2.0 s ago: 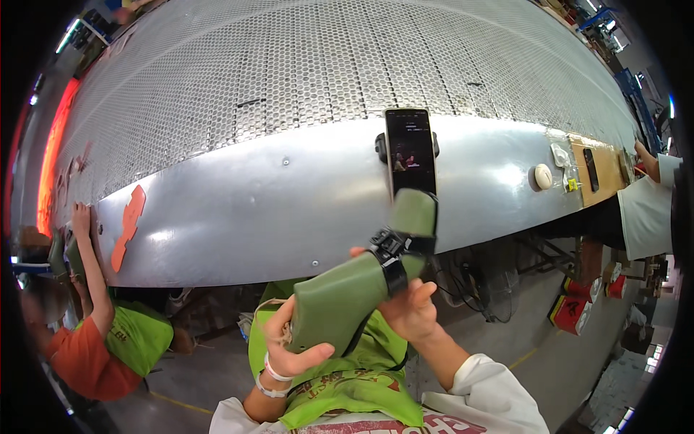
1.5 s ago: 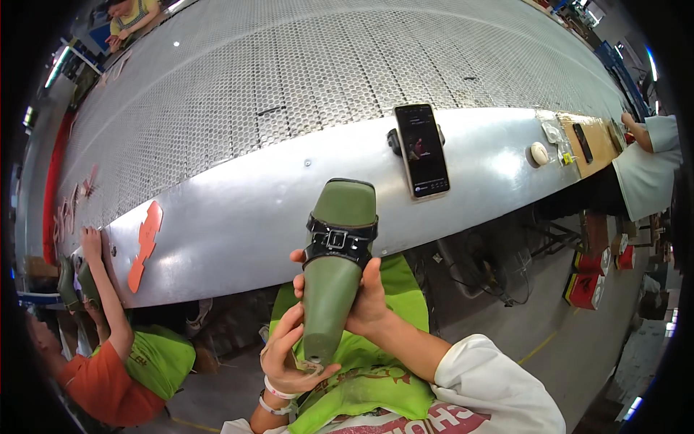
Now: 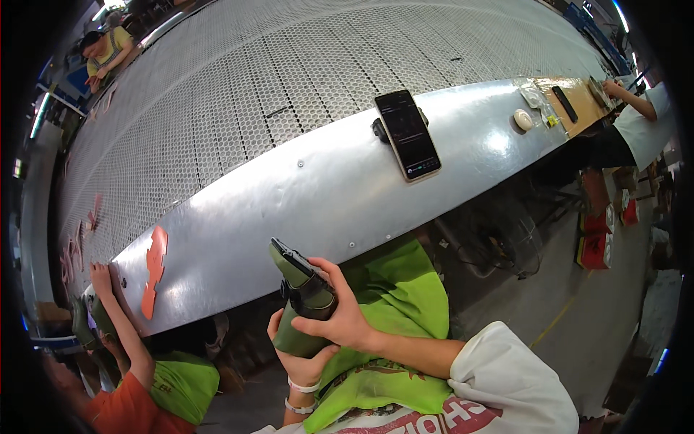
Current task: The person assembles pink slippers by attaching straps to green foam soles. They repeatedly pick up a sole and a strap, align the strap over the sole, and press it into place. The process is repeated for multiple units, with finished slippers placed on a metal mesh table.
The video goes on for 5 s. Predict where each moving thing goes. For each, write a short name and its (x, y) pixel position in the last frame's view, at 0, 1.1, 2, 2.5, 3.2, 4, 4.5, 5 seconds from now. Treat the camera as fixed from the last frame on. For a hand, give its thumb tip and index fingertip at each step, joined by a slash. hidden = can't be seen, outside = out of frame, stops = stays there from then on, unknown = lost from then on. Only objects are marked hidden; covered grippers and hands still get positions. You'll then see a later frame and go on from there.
green shoe last: (299, 309) (311, 361) (213, 229) stops
black buckled sandal: (309, 293) (367, 243) (316, 298) (171, 261) (154, 263) (139, 274) stops
left hand: (339, 344)/(283, 311) (307, 401)/(292, 359) (250, 310)/(218, 295) (202, 316)/(163, 296) (165, 299)/(148, 289) (181, 224)/(181, 204) (195, 180)/(200, 182) (192, 187)/(194, 187)
right hand: (294, 324)/(309, 259) (331, 278)/(363, 206) (320, 329)/(295, 275) (176, 236)/(178, 181) (222, 155)/(227, 158) (221, 160)/(225, 161) (219, 175)/(224, 176) (214, 179)/(219, 180)

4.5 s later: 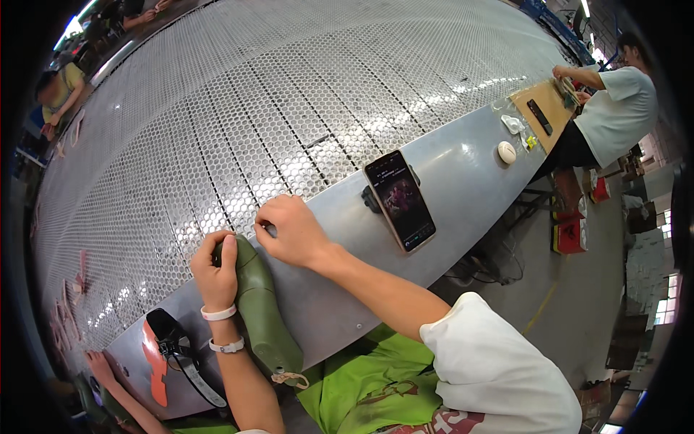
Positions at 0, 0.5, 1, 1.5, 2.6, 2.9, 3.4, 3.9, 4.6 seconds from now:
left hand: (229, 237)/(232, 238) (224, 247)/(222, 244) (212, 255)/(209, 251) (207, 260)/(207, 258) (194, 260)/(194, 263) (190, 265)/(192, 271) (186, 270)/(187, 274) (178, 272)/(180, 274) (176, 279)/(178, 281)
right hand: (259, 228)/(265, 229) (251, 233)/(256, 233) (237, 233)/(243, 233) (231, 241)/(236, 238) (228, 237)/(223, 231) (226, 241)/(217, 237) (226, 242)/(213, 239) (223, 238)/(209, 235) (216, 244)/(206, 242)

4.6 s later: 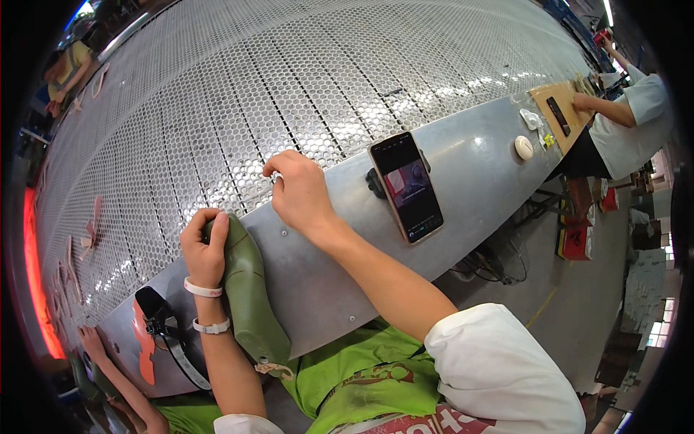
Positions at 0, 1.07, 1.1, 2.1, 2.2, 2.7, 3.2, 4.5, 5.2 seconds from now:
left hand: (223, 216)/(222, 220) (209, 228)/(210, 230) (208, 229)/(209, 231) (214, 219)/(215, 223) stops
right hand: (282, 175)/(270, 173) (248, 201)/(247, 196) stops

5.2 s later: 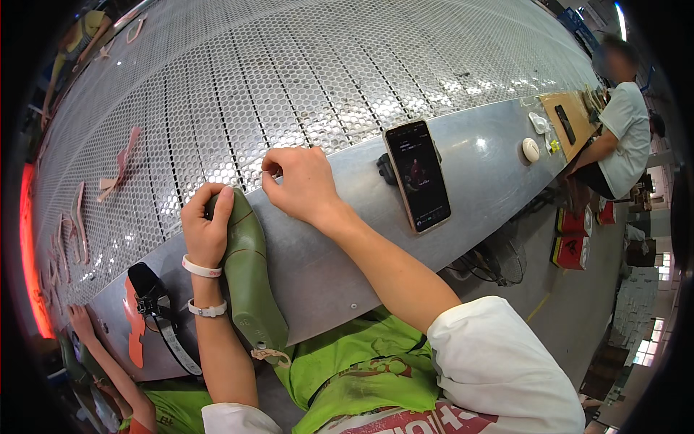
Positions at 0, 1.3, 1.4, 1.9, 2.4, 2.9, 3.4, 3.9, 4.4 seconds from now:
pink sandal sole: (127, 155) (80, 171) (90, 167) (100, 167) (76, 199) (45, 252) (67, 232) (75, 242) hidden
pink buckled strap: (107, 186) (58, 213) (67, 210) (76, 176) (65, 214) (40, 263) (60, 246) (65, 247) hidden
left hand: (230, 192)/(228, 196) (95, 205)/(83, 186) (102, 208)/(86, 186) (88, 200)/(88, 178) (75, 227)/(74, 207) (52, 264)/(45, 251) (82, 261)/(78, 271) (84, 253)/(81, 258) unknown
right hand: (268, 174)/(269, 173) (211, 211)/(194, 207) (221, 208)/(205, 204) (166, 209)/(150, 208) (139, 241)/(132, 242) (138, 253)/(131, 250) (164, 219)/(164, 207) (162, 220)/(165, 208) (146, 288)/(152, 268)

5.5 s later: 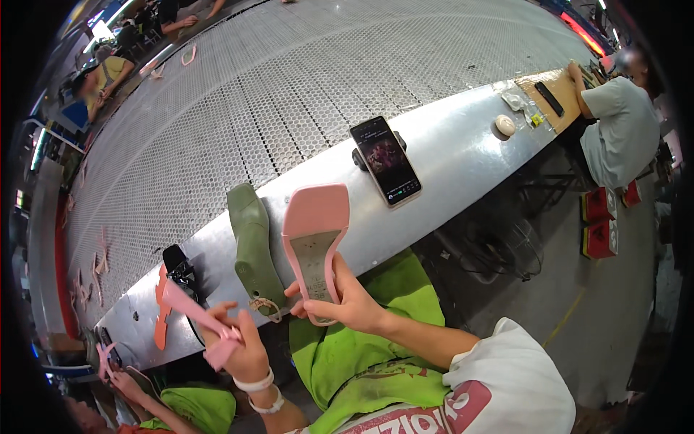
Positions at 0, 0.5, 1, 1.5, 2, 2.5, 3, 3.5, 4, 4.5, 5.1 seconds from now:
green shoe last: (254, 245) (259, 242) (256, 242) (282, 229) (275, 276) (342, 282) (350, 334) (344, 331) (342, 331) stops
pink sandal sole: (316, 250) (329, 248) (325, 247) (358, 228) (350, 242) (331, 210) (329, 287) (325, 287) (328, 291) stops
pink buckled strap: (211, 329) (244, 273) (232, 273) (297, 251) (279, 313) (316, 338) (287, 308) (284, 296) (278, 310) (269, 315) (270, 324)
left hand: (244, 314)/(228, 308) (288, 266)/(255, 252) (271, 265)/(241, 252) (339, 241)/(306, 227) (310, 319)/(296, 286) (357, 329)/(332, 300) (312, 304)/(302, 296) (304, 289)/(295, 283) (292, 298)/(287, 289) (281, 305)/(277, 297) (282, 313)/(280, 306)
right hand: (307, 302)/(306, 259) (334, 259)/(330, 235) (312, 259)/(311, 234) (392, 229)/(385, 204) (389, 249)/(374, 219) (350, 264)/(333, 251) (332, 305)/(321, 303) (322, 291)/(313, 293) (308, 297)/(301, 306) (296, 305)/(290, 315) (302, 308)/(293, 325)

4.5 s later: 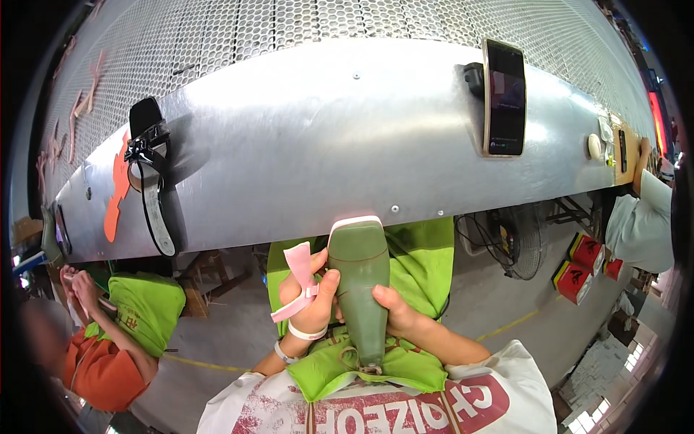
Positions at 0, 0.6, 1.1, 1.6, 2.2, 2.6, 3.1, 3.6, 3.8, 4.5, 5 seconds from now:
green shoe last: (362, 288) (361, 295) (369, 253) (278, 259) (340, 275) (328, 274) (316, 268) (317, 276) (284, 265) stops
pink sandal sole: (356, 220) (358, 220) (388, 140) (377, 213) (330, 213) (316, 218) (301, 214) (287, 222) (281, 226) stops
pink buckled strap: (303, 288) (299, 301) (284, 365) (243, 357) (285, 275) (288, 272) (276, 264) (283, 265) (277, 292) (240, 277) (246, 270)
left hand: (336, 274)/(324, 251) (333, 290)/(324, 268) (349, 390)/(317, 329) (293, 365)/(269, 316) (316, 272)/(306, 258) (314, 262)/(301, 246) (297, 256)/(287, 243) (294, 264)/(290, 250) (282, 296)/(280, 270) (212, 263)/(219, 265) (220, 249)/(228, 251)
right hand: (375, 289)/(338, 288) (385, 299)/(335, 303) (407, 296)/(338, 287) (467, 244)/(384, 237) (358, 281)/(325, 283) (343, 277)/(317, 272) (405, 170)/(407, 163) (325, 280)/(323, 247) (279, 319)/(277, 304) (265, 257)/(263, 255) (268, 241)/(264, 242)

